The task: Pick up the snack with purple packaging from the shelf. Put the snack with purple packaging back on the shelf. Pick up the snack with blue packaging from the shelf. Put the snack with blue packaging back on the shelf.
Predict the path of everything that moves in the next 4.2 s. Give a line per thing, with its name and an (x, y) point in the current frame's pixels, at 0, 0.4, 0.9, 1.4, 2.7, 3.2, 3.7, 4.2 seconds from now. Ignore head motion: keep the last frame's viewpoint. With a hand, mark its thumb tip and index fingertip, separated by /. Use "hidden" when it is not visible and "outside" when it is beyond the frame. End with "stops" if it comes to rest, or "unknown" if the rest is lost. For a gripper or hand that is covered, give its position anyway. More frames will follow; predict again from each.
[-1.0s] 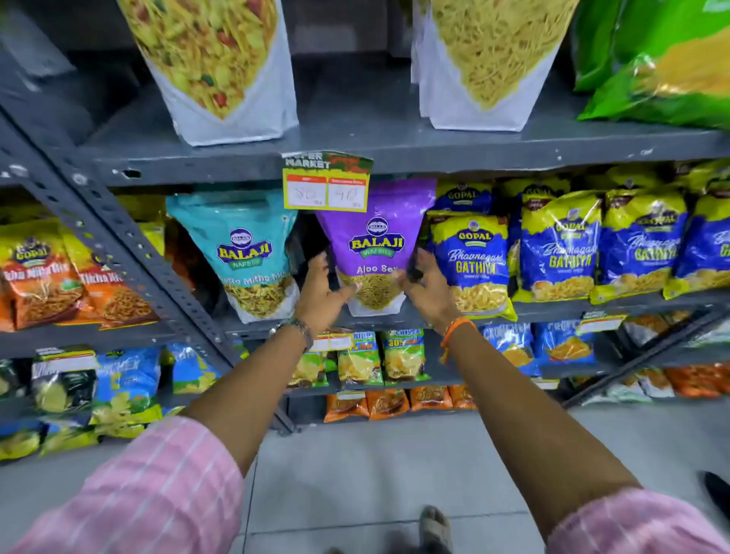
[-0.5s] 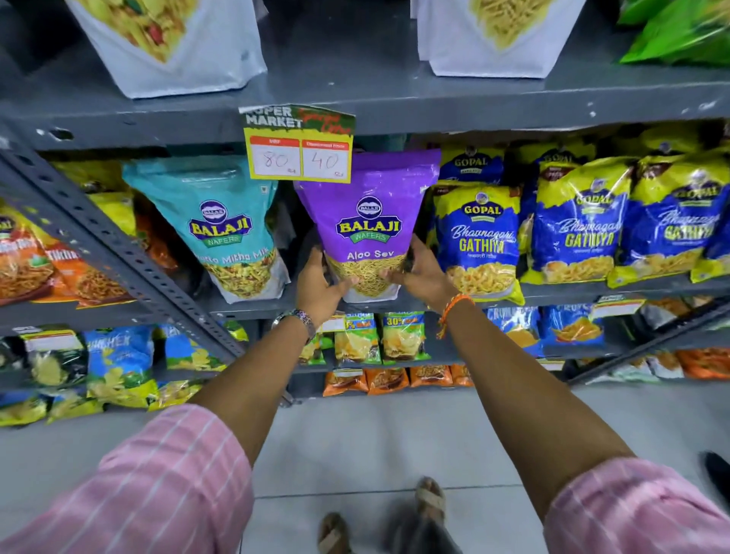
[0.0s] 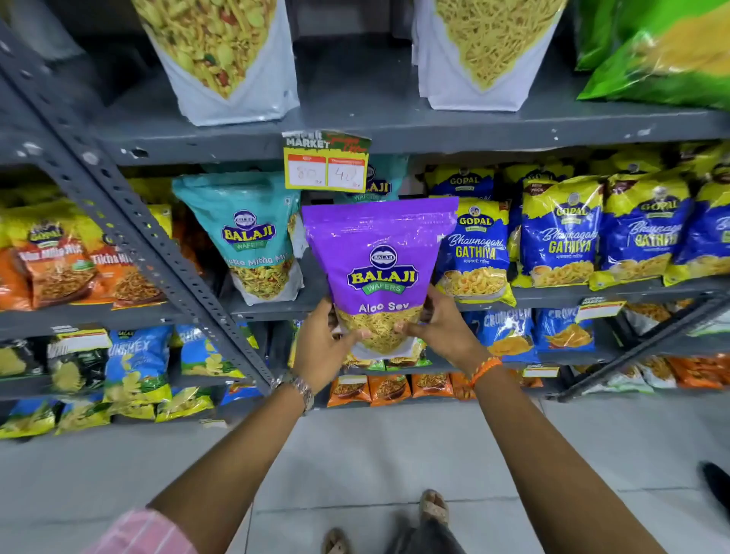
purple Balaji Aloo Sev pouch: (381, 278) (366, 131) outside outside outside stops
teal-blue Balaji Khatta Mitha Mix pouch: (220, 46) (220, 46) (220, 46) (220, 46) outside outside (21, 15) (299, 298)
left hand: (371, 332)/(355, 297) (348, 238)/(321, 194) outside (331, 15)/outside (123, 8)/outside outside (15, 105)/(6, 94) (289, 342)/(271, 303)
right hand: (394, 327)/(402, 290) (401, 238)/(409, 182) (376, 18)/outside (362, 21)/outside (169, 11)/outside (136, 23)/outside (133, 119)/(149, 73) (330, 341)/(339, 305)

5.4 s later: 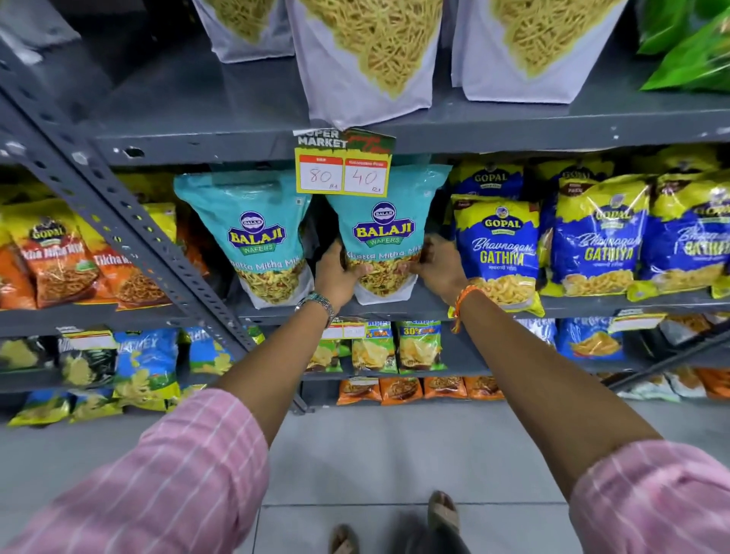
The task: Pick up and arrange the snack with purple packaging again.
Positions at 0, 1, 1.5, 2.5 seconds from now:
purple Balaji Aloo Sev pouch: (367, 40) (367, 40) outside outside
left hand: (370, 267)/(353, 242) (260, 82)/(213, 29) (341, 21)/outside (142, 33)/outside
right hand: (403, 270)/(415, 248) (444, 15)/outside (420, 5)/outside (201, 20)/outside

